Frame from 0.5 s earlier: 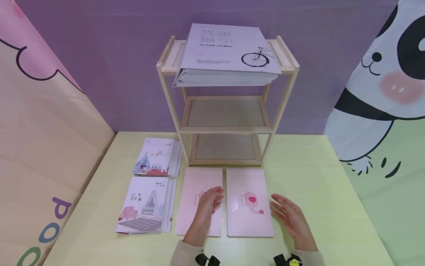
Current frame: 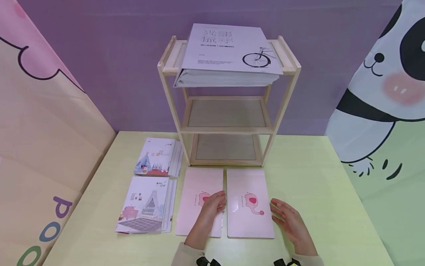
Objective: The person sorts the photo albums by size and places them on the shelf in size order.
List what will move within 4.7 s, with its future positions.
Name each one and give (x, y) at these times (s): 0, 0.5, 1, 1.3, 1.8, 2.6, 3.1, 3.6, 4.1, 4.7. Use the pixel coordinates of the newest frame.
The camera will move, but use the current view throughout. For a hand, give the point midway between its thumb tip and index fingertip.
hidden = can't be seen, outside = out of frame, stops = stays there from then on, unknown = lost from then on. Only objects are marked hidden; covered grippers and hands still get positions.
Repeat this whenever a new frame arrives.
left hand: (219, 193) (221, 195) (223, 200) (224, 204) (222, 201) stops
right hand: (267, 199) (267, 200) (267, 203) (266, 204) (266, 204) (266, 206) (264, 206) stops

